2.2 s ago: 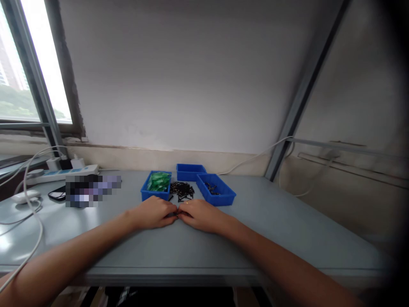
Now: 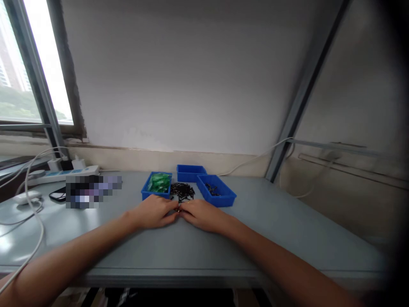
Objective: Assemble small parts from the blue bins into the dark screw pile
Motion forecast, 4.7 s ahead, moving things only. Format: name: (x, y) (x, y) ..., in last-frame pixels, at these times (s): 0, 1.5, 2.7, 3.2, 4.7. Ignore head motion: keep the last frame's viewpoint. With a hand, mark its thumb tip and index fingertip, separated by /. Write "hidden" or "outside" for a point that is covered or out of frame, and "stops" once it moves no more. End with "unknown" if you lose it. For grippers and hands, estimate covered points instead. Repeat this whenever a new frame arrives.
right hand: (180, 214)/(180, 217) (182, 222)/(180, 220) (197, 193)/(198, 186) (204, 194)/(207, 191) (180, 209)/(179, 198)

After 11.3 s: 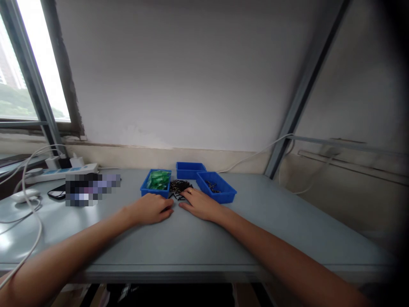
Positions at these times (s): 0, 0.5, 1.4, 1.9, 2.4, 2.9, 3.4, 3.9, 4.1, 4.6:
right hand: (179, 204)/(178, 199) (179, 204)/(179, 198) (180, 204)/(178, 197) (180, 204)/(182, 200) (183, 200)/(181, 200) (193, 198)/(182, 199) (194, 196)/(184, 197) (195, 198)/(183, 197) (194, 198)/(183, 198) (191, 198)/(182, 199)

